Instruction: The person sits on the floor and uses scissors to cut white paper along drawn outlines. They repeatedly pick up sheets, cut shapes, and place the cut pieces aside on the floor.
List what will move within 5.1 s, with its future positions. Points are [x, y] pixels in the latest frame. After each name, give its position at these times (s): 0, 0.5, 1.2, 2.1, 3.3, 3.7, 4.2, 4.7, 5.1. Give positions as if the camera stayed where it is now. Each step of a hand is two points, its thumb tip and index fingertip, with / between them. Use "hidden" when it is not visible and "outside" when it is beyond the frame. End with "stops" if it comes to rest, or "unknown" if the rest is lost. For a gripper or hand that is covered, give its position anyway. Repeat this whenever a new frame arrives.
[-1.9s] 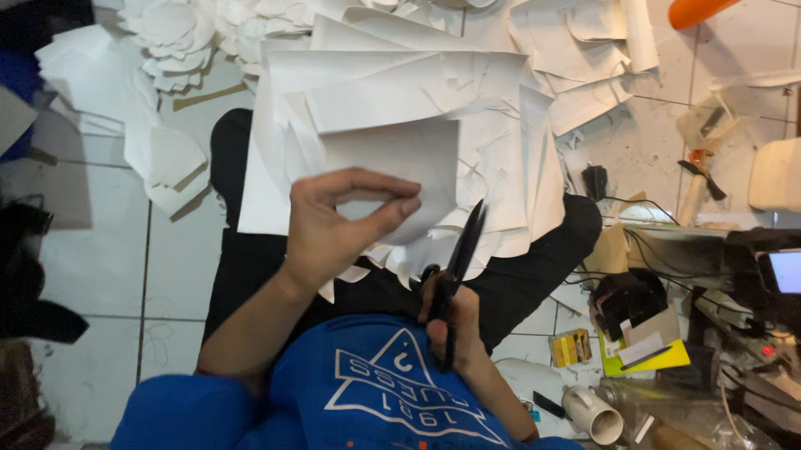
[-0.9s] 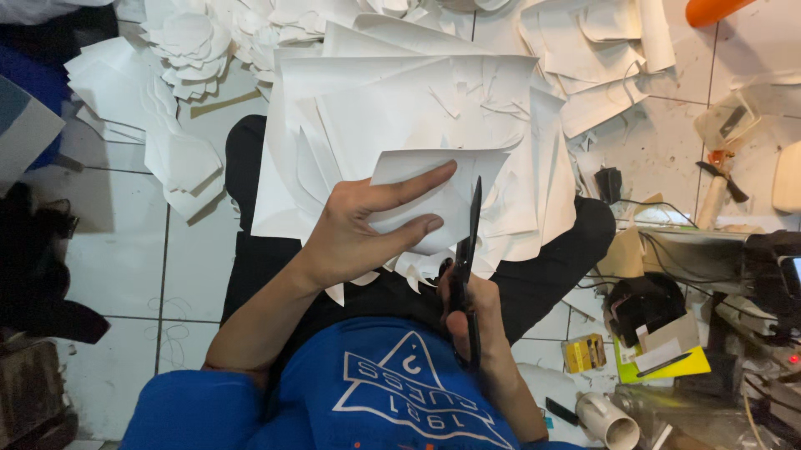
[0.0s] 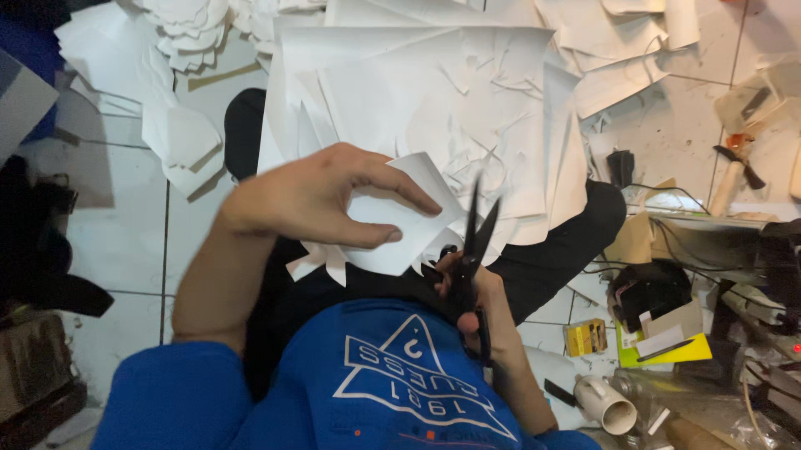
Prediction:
large black scissors: [468, 269] [456, 266] [458, 262] [539, 231] [541, 219] [538, 226] [533, 223] [529, 223] [536, 217]
small white paper cutout: [398, 215] [394, 222] [396, 224] [463, 249] hidden hidden hidden hidden hidden
large white paper sheet with drawn outlines: [419, 110] [419, 110] [419, 110] [419, 110] [419, 110] [419, 110] [419, 110] [423, 69] [406, 52]
left hand: [401, 244]/[441, 217] [390, 244]/[436, 229] [389, 245]/[440, 230] [465, 280]/[479, 198] [354, 123]/[347, 106] [417, 133]/[413, 106] [409, 145]/[398, 116] [375, 69]/[366, 71] outside
right hand: [471, 342]/[440, 280] [465, 326]/[427, 275] [466, 333]/[458, 312] [453, 279]/[494, 252] [518, 239]/[540, 237] [518, 247]/[533, 241] [509, 243]/[528, 237] [509, 248]/[526, 241] [510, 241]/[520, 237]

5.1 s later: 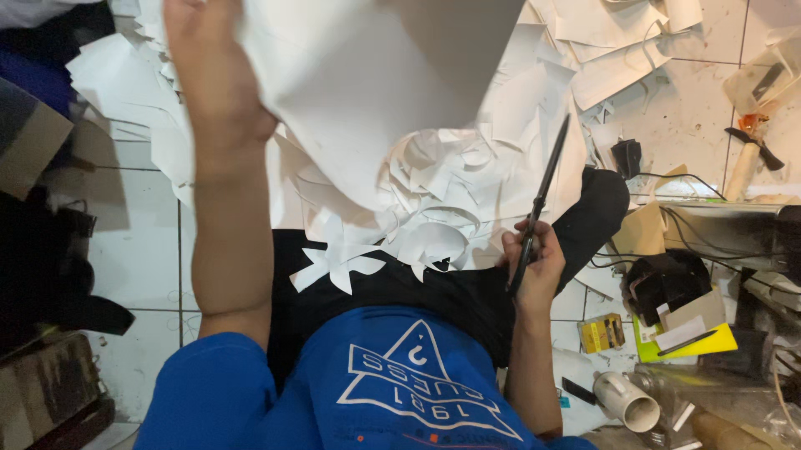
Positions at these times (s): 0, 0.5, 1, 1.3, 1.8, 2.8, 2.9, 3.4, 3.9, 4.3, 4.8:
large black scissors: [536, 215] [609, 186] [649, 135] [536, 215] [469, 268] [476, 274] [482, 279] [485, 276] [497, 274] [486, 278] [475, 278]
large white paper sheet with drawn outlines: [376, 69] [421, 138] [482, 172] [403, 105] [416, 127] [435, 128] [445, 126] [455, 135] [461, 149] [456, 153] [462, 127]
left hand: outside [245, 42]/[292, 7] [428, 251]/[449, 201] [431, 181]/[430, 133] [448, 207]/[444, 181] [465, 237]/[461, 199] [470, 243]/[464, 204] [467, 268]/[454, 213] [473, 284]/[458, 220] [393, 236]/[403, 165] [400, 199]/[420, 144]
right hand: [510, 241]/[520, 236] [515, 213]/[556, 175] [532, 168]/[590, 123] [526, 210]/[510, 214] [463, 329]/[443, 256] [460, 335]/[450, 305] [472, 341]/[447, 299] [464, 331]/[453, 304] [475, 312]/[457, 299] [495, 353]/[462, 328] [477, 357]/[454, 308]

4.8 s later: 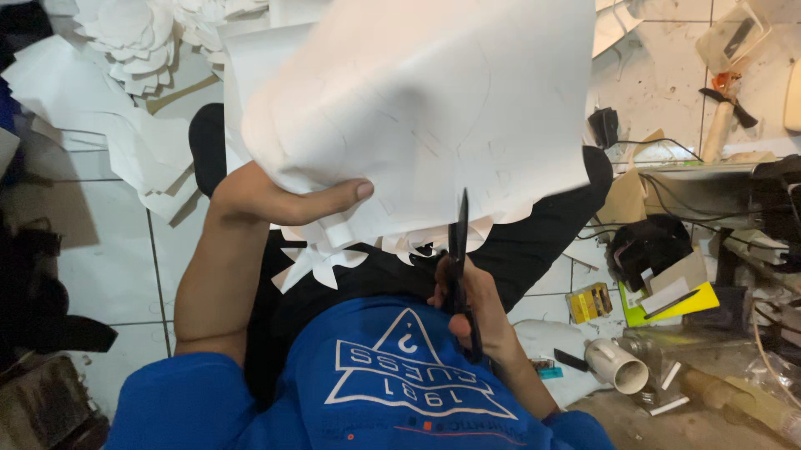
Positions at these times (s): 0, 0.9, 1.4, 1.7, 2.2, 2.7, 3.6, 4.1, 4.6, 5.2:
large black scissors: [457, 265] [457, 267] [456, 268] [459, 265] [458, 262] [452, 263] [455, 270] [442, 261] [446, 268] [440, 272]
large white paper sheet with drawn outlines: [425, 110] [404, 138] [412, 136] [417, 136] [415, 137] [414, 152] [395, 166] [362, 106] [401, 158] [358, 112]
left hand: [366, 192]/[382, 131] [367, 207]/[370, 190] [370, 214]/[374, 179] [360, 214]/[369, 182] [340, 219]/[365, 198] [360, 224]/[373, 210] [335, 248]/[374, 195] [334, 219]/[338, 193] [373, 209]/[378, 195] [315, 201]/[311, 135]
right hand: [463, 346]/[439, 296] [479, 360]/[424, 272] [467, 363]/[428, 284] [456, 354]/[436, 300] [457, 337]/[441, 303] [461, 337]/[443, 312] [482, 342]/[461, 318] [472, 336]/[442, 297] [467, 341]/[429, 297] [448, 341]/[437, 300]

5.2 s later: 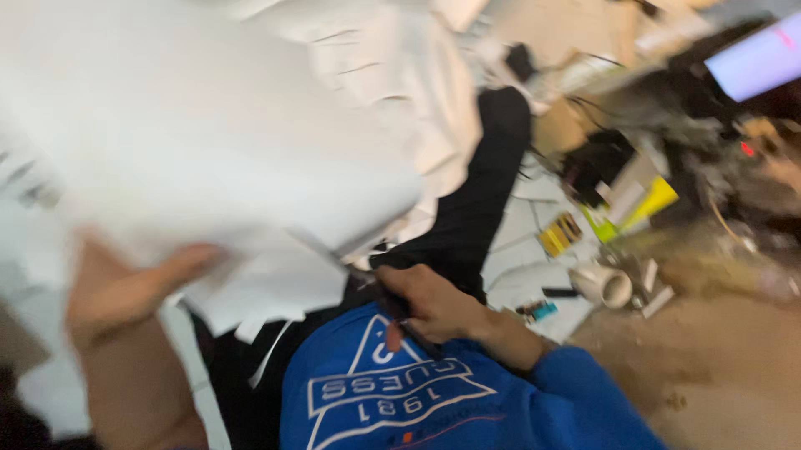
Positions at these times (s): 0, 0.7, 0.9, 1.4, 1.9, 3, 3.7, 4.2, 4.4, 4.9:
large black scissors: [369, 281] [366, 278] [372, 277] [365, 283] [364, 280] [388, 261] [388, 261] [392, 257] [391, 255] [401, 244]
large white paper sheet with drawn outlines: [225, 156] [266, 155] [246, 191] [262, 189] [241, 193] [240, 183] [266, 171] [273, 178] [275, 174] [314, 194]
left hand: [214, 262]/[186, 196] [203, 338]/[262, 249] [259, 263]/[216, 181] [281, 260]/[261, 179] [269, 273]/[239, 185] [274, 273]/[248, 222] [307, 286]/[264, 239] [317, 294]/[272, 245] [315, 297]/[271, 246] [330, 318]/[304, 246]
right hand: [390, 351]/[382, 306] [403, 345]/[381, 299] [407, 333]/[344, 264] [397, 349]/[329, 276] [387, 353]/[355, 326] [420, 263]/[406, 281] [438, 265]/[423, 279] [437, 263]/[422, 275] [440, 259]/[425, 270] [438, 258]/[423, 267]

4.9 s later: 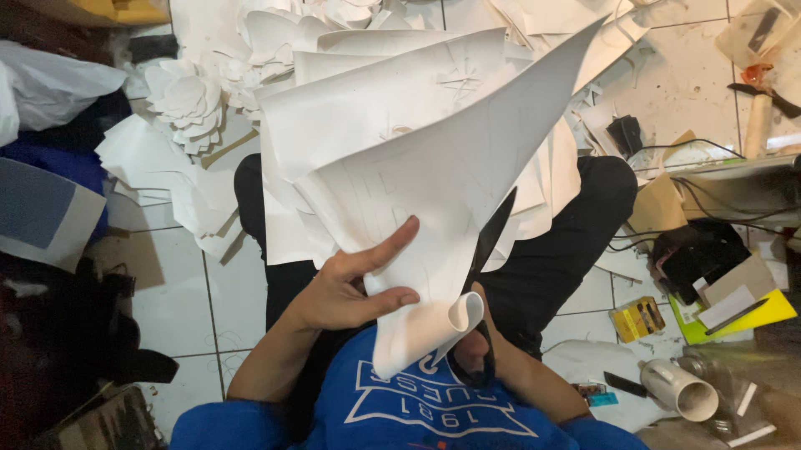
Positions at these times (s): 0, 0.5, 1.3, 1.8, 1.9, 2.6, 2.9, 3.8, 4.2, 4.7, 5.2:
large black scissors: [476, 273] [475, 276] [461, 276] [459, 268] [461, 266] [515, 220] [568, 182] [455, 285] [454, 283] [458, 282] [465, 286]
large white paper sheet with drawn outlines: [432, 194] [432, 205] [389, 219] [391, 211] [390, 217] [398, 239] [418, 187] [389, 163] [403, 190] [401, 190] [416, 207]
left hand: [412, 306]/[411, 235] [397, 312]/[395, 231] [346, 299]/[363, 225] [347, 289]/[367, 222] [349, 291]/[377, 226] [343, 270]/[377, 259] [332, 145]/[318, 107] [394, 249]/[384, 195] [401, 256]/[399, 205] [399, 260]/[398, 203] [413, 276]/[411, 214]
right hand: [510, 295]/[491, 302] [472, 291]/[450, 297] [478, 351]/[448, 319] [462, 338]/[449, 315] [470, 337]/[446, 306] [492, 290]/[473, 255] [478, 222]/[516, 206] [448, 338]/[430, 285] [459, 348]/[439, 308] [452, 346]/[451, 325] [460, 347]/[452, 322]

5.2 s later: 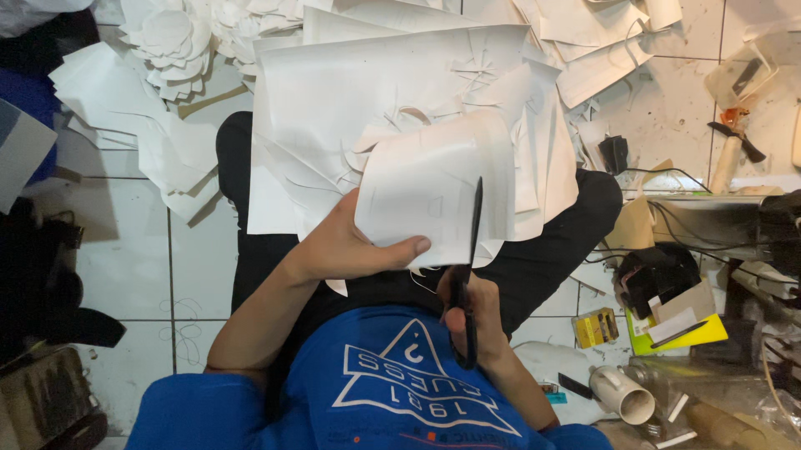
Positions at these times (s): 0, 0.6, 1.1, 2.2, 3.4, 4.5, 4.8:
large black scissors: [466, 275] [449, 286] [453, 286] [460, 287] [485, 264] [465, 275] [462, 277]
large white paper sheet with drawn outlines: [436, 188] [434, 172] [442, 179] [461, 160] [474, 131] [478, 132] [485, 140]
left hand: [423, 258]/[428, 194] [417, 241]/[450, 154] [424, 247]/[464, 161] [418, 215]/[456, 136] [454, 233]/[466, 152] [447, 246]/[460, 161] [439, 248]/[468, 172]
right hand: [457, 336]/[444, 310] [474, 355]/[443, 322] [494, 363]/[437, 322] [466, 349]/[468, 342] [498, 273]/[483, 273] [494, 336]/[469, 323] [491, 350]/[466, 333]

